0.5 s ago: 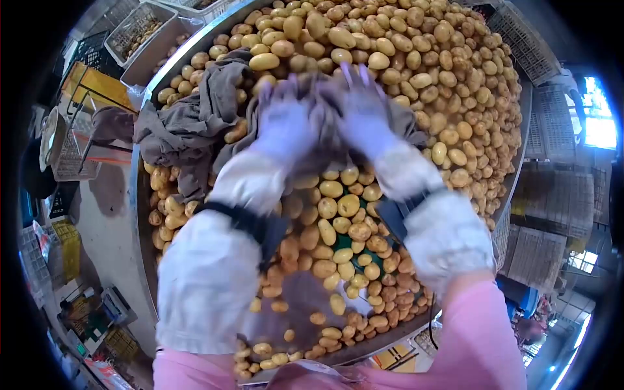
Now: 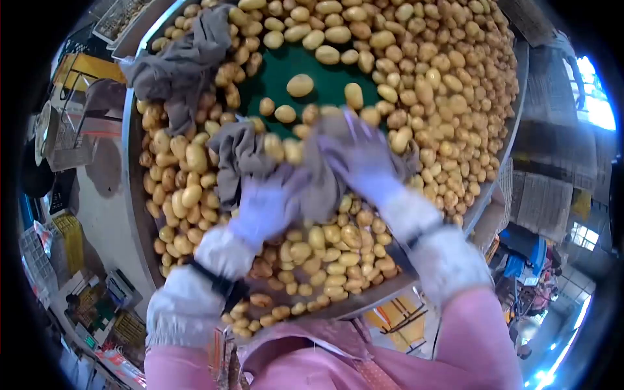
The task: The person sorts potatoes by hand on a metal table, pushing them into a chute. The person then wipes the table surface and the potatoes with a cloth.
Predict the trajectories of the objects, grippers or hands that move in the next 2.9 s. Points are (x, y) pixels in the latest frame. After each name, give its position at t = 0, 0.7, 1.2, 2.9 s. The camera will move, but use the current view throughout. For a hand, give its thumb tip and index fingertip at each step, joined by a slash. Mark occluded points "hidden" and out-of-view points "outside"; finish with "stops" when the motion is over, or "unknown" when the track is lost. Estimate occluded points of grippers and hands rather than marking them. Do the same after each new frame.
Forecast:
gray wiping cloth: (314, 171) (309, 264) (312, 300) (339, 205)
bunch of yellow potatoes: (288, 146) (306, 207) (315, 265) (325, 150)
left hand: (296, 189)/(304, 169) (293, 283)/(284, 276) (289, 315)/(286, 305) (328, 199)/(327, 177)
right hand: (329, 157)/(324, 137) (349, 266)/(345, 254) (349, 301)/(344, 283) (351, 206)/(354, 186)

